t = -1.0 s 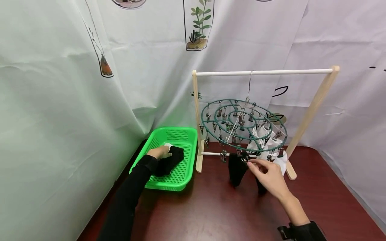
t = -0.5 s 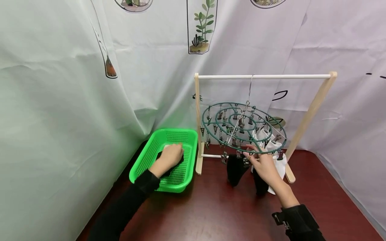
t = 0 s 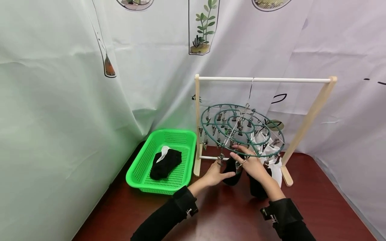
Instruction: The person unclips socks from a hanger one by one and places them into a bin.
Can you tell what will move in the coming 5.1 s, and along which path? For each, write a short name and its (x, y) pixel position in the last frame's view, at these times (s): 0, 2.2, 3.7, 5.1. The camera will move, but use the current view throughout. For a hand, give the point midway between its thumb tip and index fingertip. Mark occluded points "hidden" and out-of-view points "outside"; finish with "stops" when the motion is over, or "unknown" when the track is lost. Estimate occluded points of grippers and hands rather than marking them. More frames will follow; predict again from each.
black sock: (232, 172) (181, 166) (181, 171) (181, 171)
left hand: (232, 166) (188, 160) (206, 130) (208, 131)
right hand: (235, 151) (244, 160) (254, 162) (260, 178)

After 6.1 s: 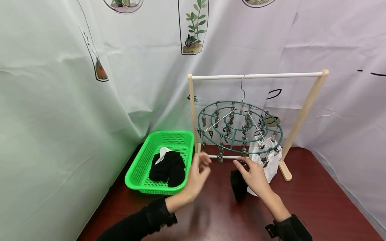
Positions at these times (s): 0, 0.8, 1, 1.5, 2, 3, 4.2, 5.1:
black sock: (238, 185) (233, 185) (228, 187) (226, 185) (214, 186) (174, 167) (171, 170) (171, 170)
left hand: (211, 164) (236, 184) (233, 184) (231, 183) (219, 185) (173, 161) (187, 146) (252, 155)
right hand: (237, 162) (236, 166) (237, 169) (242, 172) (244, 170) (246, 172) (237, 185) (240, 198)

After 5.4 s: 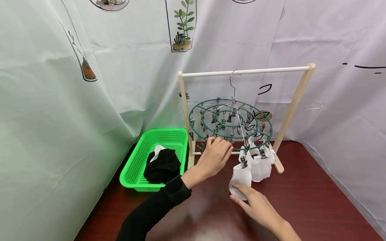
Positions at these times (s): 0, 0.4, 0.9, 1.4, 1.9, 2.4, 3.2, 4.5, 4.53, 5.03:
white sock: (241, 180) (241, 180) (241, 180) (216, 186) (212, 179) (208, 187) (204, 182) (157, 152) (159, 152) (162, 161)
left hand: (234, 150) (221, 146) (213, 144) (212, 143) (217, 174) (221, 184) (216, 179) (172, 146) (172, 146) (165, 158)
right hand: (233, 194) (235, 198) (235, 169) (222, 164) (221, 163) (224, 164) (230, 166) (237, 168) stops

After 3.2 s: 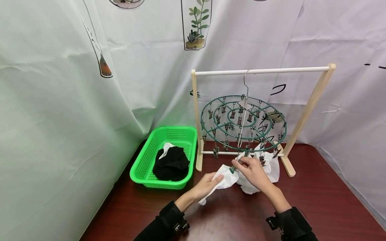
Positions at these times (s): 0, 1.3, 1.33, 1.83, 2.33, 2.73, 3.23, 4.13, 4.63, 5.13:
white sock: (221, 181) (171, 149) (172, 150) (172, 159) (167, 162) stops
white sock: (249, 183) (249, 183) (249, 183) (249, 183) (249, 183) (249, 183) (249, 183) (249, 183) (235, 179) (231, 177)
left hand: (226, 179) (181, 144) (181, 144) (173, 156) (176, 149) (227, 137) (236, 148) (213, 134) (215, 129) (228, 161)
right hand: (241, 167) (248, 168) (247, 168) (247, 169) (241, 169) (240, 172) (244, 189) (247, 165) (237, 164) (239, 165)

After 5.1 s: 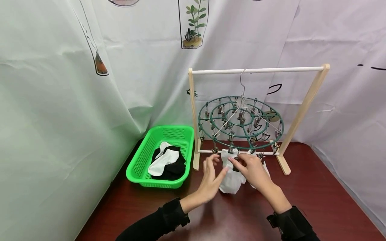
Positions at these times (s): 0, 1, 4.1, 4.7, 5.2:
white sock: (231, 179) (221, 182) hidden (165, 165) (165, 165)
white sock: (227, 157) (227, 157) (227, 157) (227, 157) (230, 166)
left hand: (226, 162) (223, 177) unknown
right hand: (236, 166) (237, 167) (236, 163) (238, 168) (241, 173)

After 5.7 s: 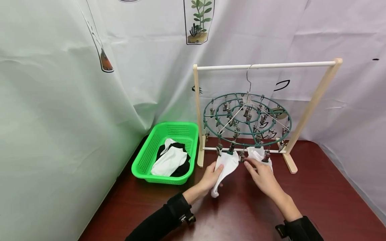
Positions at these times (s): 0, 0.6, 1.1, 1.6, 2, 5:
white sock: (225, 169) (229, 173) (229, 173) (227, 175) (219, 174) (175, 161)
left hand: (226, 166) (232, 172) (232, 171) (230, 174) (220, 172) (172, 159)
right hand: (247, 162) (232, 149) (231, 147) (234, 147) (235, 147) (240, 156)

